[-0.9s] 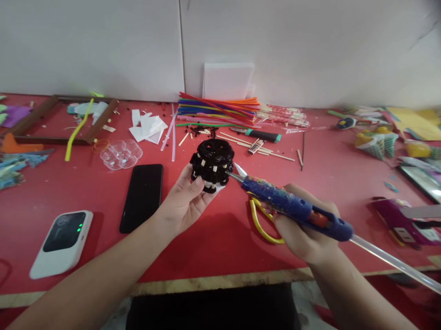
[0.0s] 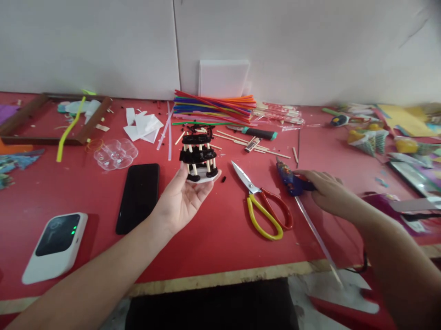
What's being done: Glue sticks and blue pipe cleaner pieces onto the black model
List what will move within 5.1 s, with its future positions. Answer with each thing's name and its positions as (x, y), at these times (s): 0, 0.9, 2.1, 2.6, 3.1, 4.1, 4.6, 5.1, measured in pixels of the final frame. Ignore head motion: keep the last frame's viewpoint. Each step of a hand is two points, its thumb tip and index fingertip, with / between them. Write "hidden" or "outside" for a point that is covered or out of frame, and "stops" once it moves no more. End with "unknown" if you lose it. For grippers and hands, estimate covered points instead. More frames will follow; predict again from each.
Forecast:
blue hot glue gun: (291, 180) hidden hidden hidden (319, 181) stops
small black pipe cleaner piece: (223, 180) hidden (219, 152) (214, 154) (208, 153) (213, 161) (215, 162) hidden
left hand: (190, 159)/(202, 156) (198, 166)/(192, 160) (202, 171)/(200, 164) (204, 174)/(198, 164) (199, 170)/(197, 159) (203, 175)/(201, 163) (205, 175)/(202, 163) (208, 174)/(195, 159)
right hand: (321, 187)/(295, 175) (238, 155)/(232, 154) (232, 158)/(223, 161) (229, 161)/(220, 164) (223, 171)/(214, 159) (220, 169)/(214, 162) (220, 169)/(216, 162) (243, 174)/(234, 144)

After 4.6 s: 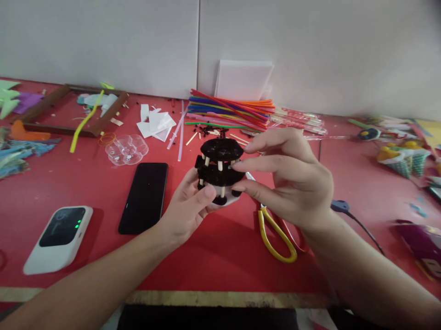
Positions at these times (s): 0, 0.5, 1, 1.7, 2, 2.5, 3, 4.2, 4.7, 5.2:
black tiered model with wooden posts: (220, 171) (217, 166) (213, 168) (212, 175) (213, 180) (214, 188) (214, 190) (210, 176) (205, 179) (211, 185)
left hand: (219, 185)/(215, 170) (221, 184)/(207, 164) (219, 189)/(196, 157) (221, 193)/(202, 160) (221, 194)/(209, 167) (228, 206)/(202, 162) (214, 201)/(203, 164) (220, 183)/(205, 165) (214, 191)/(197, 164) (212, 168)/(198, 144)
right hand: (235, 180)/(233, 172) (269, 193)/(258, 155) (284, 132)/(284, 146) (282, 120)/(291, 156) (270, 128)/(265, 148) (248, 149)/(263, 160) (241, 164)/(232, 159) (225, 138)/(226, 132) (224, 140)/(226, 135) (232, 142)/(232, 144)

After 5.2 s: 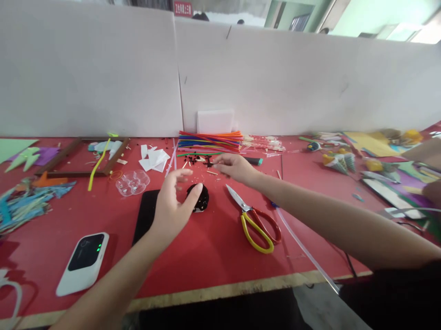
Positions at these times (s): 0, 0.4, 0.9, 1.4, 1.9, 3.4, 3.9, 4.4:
scissors with yellow and red handles: (252, 218) (252, 218) (250, 216) (265, 216) (274, 252) (268, 246) (269, 246) (266, 249)
short black pipe cleaner length: (210, 165) (215, 200) (217, 216) (221, 211) stops
left hand: (199, 186)/(189, 172) (215, 203)/(214, 202) (208, 220)/(212, 222) (213, 217)/(215, 229) (214, 218)/(210, 229) (217, 220)/(219, 231) (215, 216)/(216, 229) (215, 218)/(213, 228)
right hand: (212, 167)/(212, 168) (221, 199)/(216, 201) (257, 230)/(257, 228) (253, 223)/(265, 230) (259, 253)/(288, 278) (250, 250)/(276, 264) (253, 251)/(277, 270) (251, 256)/(276, 271)

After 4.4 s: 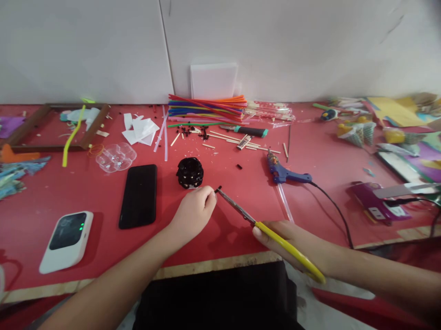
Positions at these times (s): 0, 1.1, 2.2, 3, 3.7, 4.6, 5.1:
black tiered model with wooden posts: (190, 172) (190, 172) (190, 172) (189, 163) (201, 171) stops
blue hot glue gun: (281, 172) (281, 172) (281, 172) (270, 183) (255, 198) (259, 191) (260, 191)
scissors with yellow and red handles: (266, 229) (264, 229) (250, 208) stops
left hand: (210, 195)/(208, 205) (211, 194)/(208, 206) (216, 196)/(183, 164) (192, 172)/(189, 163) (210, 185)/(188, 167) (208, 183)/(189, 166) (207, 182)/(188, 165)
right hand: (248, 234)/(274, 248) (246, 233)/(272, 247) (263, 203)/(261, 200) unknown

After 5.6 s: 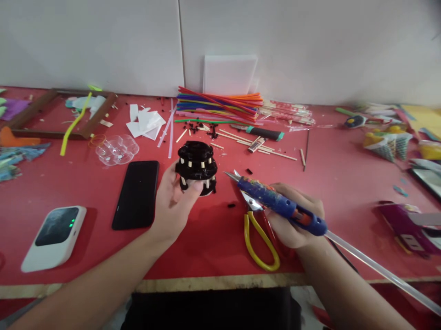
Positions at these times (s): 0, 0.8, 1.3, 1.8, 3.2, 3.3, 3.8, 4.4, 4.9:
black tiered model with wooden posts: (197, 167) (210, 173) (208, 172) (206, 171) (206, 166) (207, 166) (214, 171) (213, 170) (211, 168)
blue hot glue gun: (280, 204) (288, 209) (287, 209) (284, 208) (292, 200) (292, 200) (286, 203) stops
left hand: (203, 181)/(196, 168) (208, 189)/(209, 175) (207, 186)/(208, 173) (205, 185)/(206, 173) (198, 173)/(198, 173) (200, 173)/(199, 174) (207, 178)/(206, 173) (206, 177)/(202, 173) (204, 176)/(202, 171)
right hand: (267, 209)/(263, 201) (272, 209)/(271, 207) stops

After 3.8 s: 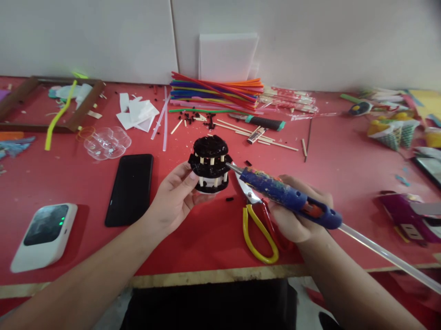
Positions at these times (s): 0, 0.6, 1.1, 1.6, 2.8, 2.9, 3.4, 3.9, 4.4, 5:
black tiered model with wooden posts: (210, 164) (209, 163) (208, 161) (207, 159) (204, 157) (206, 161) (204, 159) (208, 163) stops
blue hot glue gun: (288, 197) (287, 195) (288, 195) (285, 194) (320, 188) stops
small black pipe cleaner piece: (248, 163) (248, 163) (248, 163) (248, 163) (248, 163) (248, 163) (237, 152) (229, 163) stops
left hand: (203, 172)/(202, 166) (201, 171)/(198, 166) (200, 170)/(198, 164) (200, 169)/(198, 161) (198, 170)/(194, 161) (199, 172)/(195, 162) (197, 173)/(191, 161) (200, 175)/(193, 161) (201, 175)/(194, 161) (201, 176)/(199, 165)
right hand: (272, 201)/(272, 198) (275, 201)/(275, 200) (272, 201)/(275, 201) (276, 202)/(277, 204) (278, 167)/(272, 165) (256, 165)/(255, 166) (238, 155)/(239, 160) (228, 164)/(232, 168) (230, 168)/(234, 173) (233, 176)/(230, 163)

